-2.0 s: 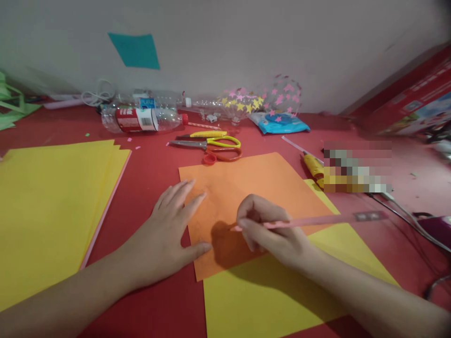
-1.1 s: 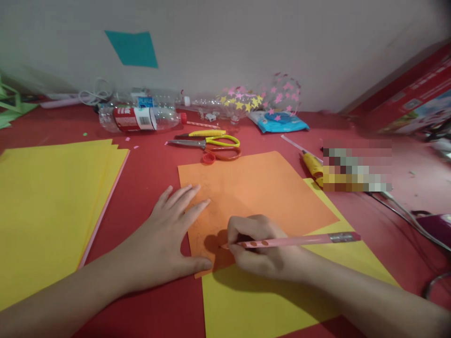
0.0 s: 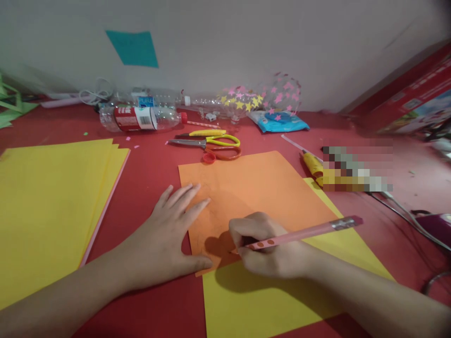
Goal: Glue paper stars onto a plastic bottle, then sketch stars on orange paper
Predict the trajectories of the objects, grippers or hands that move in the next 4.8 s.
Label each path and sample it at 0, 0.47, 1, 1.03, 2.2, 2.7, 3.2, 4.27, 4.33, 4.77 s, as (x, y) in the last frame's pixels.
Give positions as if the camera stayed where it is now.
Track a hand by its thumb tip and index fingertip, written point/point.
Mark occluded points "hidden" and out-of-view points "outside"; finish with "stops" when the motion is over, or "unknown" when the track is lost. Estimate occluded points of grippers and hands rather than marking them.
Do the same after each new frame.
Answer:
pink pencil: (295, 237) (290, 237) (285, 251) (285, 251) (304, 255) (304, 271) (292, 235) (253, 214) (251, 212) (251, 216)
orange paper sheet: (250, 203) (250, 203) (250, 203) (250, 203) (250, 203) (250, 203) (250, 203) (277, 232) (278, 234) (277, 246)
right hand: (245, 252)/(252, 253) (241, 253)/(250, 255) (233, 251)/(238, 258) (233, 251)/(237, 258) (243, 250)/(249, 255) (238, 263)/(252, 269) (238, 242)/(243, 247) (234, 204)/(232, 185) (233, 204)/(235, 185) (237, 208)/(244, 194)

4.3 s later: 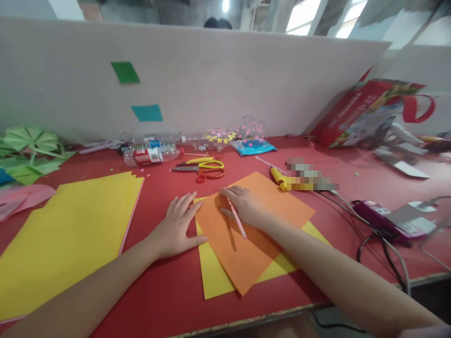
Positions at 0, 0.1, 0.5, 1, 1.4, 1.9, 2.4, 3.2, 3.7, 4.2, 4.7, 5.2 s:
pink pencil: (235, 215) (234, 213) (234, 217) (250, 200) (243, 217) (249, 194) (247, 191) (248, 196) stops
orange paper sheet: (252, 224) (253, 226) (253, 235) (252, 239) (252, 233) (251, 241) (244, 244) stops
single yellow paper sheet: (216, 277) (216, 277) (216, 277) (216, 277) (216, 277) (216, 277) (191, 253) stops
left hand: (207, 236)/(202, 203) (207, 238)/(203, 204) (198, 237)/(204, 206) (205, 201)/(212, 183) (198, 219)/(210, 193) (202, 214)/(210, 198) (204, 207)/(210, 206) (202, 207)/(211, 202) (202, 203)/(210, 206) stops
right hand: (221, 209)/(219, 196) (220, 209)/(221, 196) (223, 211)/(228, 201) (232, 190)/(227, 199) (225, 204)/(221, 204) (233, 189)/(230, 201) (227, 200)/(225, 198) (227, 204)/(227, 203) (230, 202)/(231, 203) (228, 204)/(230, 204) (229, 201)/(231, 202) (231, 201)/(234, 201)

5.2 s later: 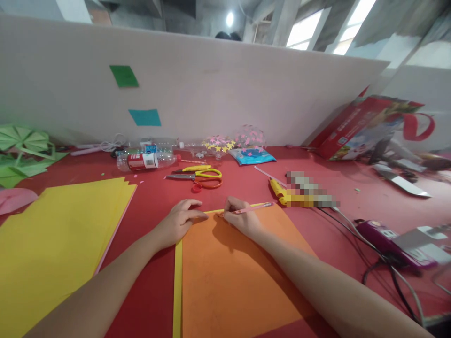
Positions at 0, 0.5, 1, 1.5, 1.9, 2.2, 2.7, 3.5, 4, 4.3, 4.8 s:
pink pencil: (246, 209) (251, 204) (236, 225) (246, 237) (233, 228) (246, 219) (249, 194) (237, 197) stops
orange paper sheet: (240, 266) (240, 266) (240, 266) (238, 288) (237, 286) (238, 286) (234, 256) stops
single yellow paper sheet: (178, 277) (178, 277) (178, 286) (167, 292) (168, 291) (169, 293) (179, 285) (173, 280) stops
left hand: (195, 216)/(207, 219) (201, 226)/(215, 228) (207, 241)/(216, 222) (201, 237)/(214, 228) (200, 235)/(209, 230) (200, 235)/(209, 230) (195, 213)/(201, 214) (197, 214)/(208, 218) stops
right hand: (227, 215)/(230, 216) (229, 207)/(230, 210) (222, 218)/(216, 215) (226, 220)/(221, 221) (222, 214)/(221, 210) (228, 207)/(226, 207) (218, 197)/(217, 207) (217, 208)/(219, 208) stops

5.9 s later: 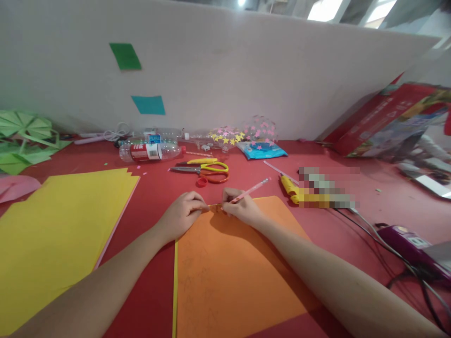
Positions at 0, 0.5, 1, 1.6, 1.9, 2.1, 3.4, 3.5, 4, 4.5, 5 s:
pink pencil: (246, 193) (246, 193) (245, 193) (246, 193) (245, 196) (243, 197) (247, 196) (247, 197) (247, 200) stops
left hand: (203, 207)/(210, 212) (201, 215)/(212, 214) (205, 218)/(212, 218) (214, 258)/(217, 225) stops

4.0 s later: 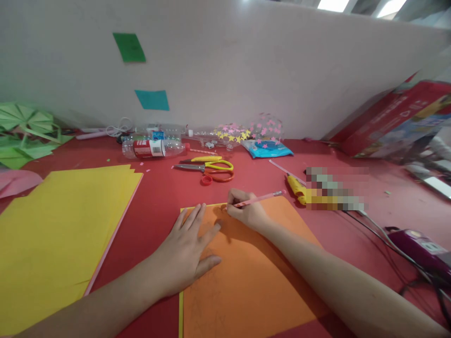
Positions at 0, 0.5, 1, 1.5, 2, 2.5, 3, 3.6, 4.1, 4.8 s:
pink pencil: (254, 200) (254, 203) (251, 201) (251, 201) (262, 194) (256, 210) (255, 212) (255, 209) (258, 208) (256, 212)
right hand: (229, 208)/(234, 209) (227, 212)/(232, 213) (225, 211)/(230, 212) (224, 213)/(229, 213) (233, 206)/(233, 201) (224, 221)/(231, 221) (223, 222)/(230, 223) (226, 215)/(232, 217) (231, 219)/(237, 219) (225, 220)/(232, 221)

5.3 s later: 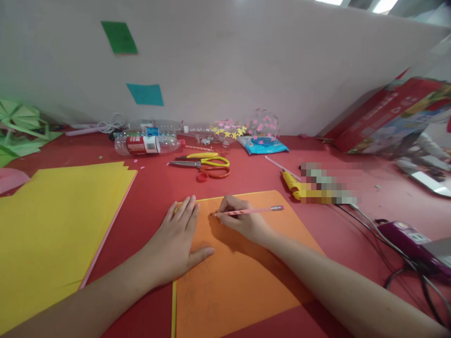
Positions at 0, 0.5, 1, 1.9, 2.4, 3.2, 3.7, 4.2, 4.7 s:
pink pencil: (247, 211) (252, 210) (255, 207) (252, 217) (252, 213) (259, 211) (258, 219) (252, 216) (252, 218)
right hand: (218, 215)/(224, 217) (226, 214)/(231, 215) (230, 213)/(233, 215) (224, 220)/(228, 221) (221, 217)/(227, 219) (227, 218)/(230, 218) (226, 226)/(224, 223) (222, 227)/(227, 226) (221, 230)/(226, 230)

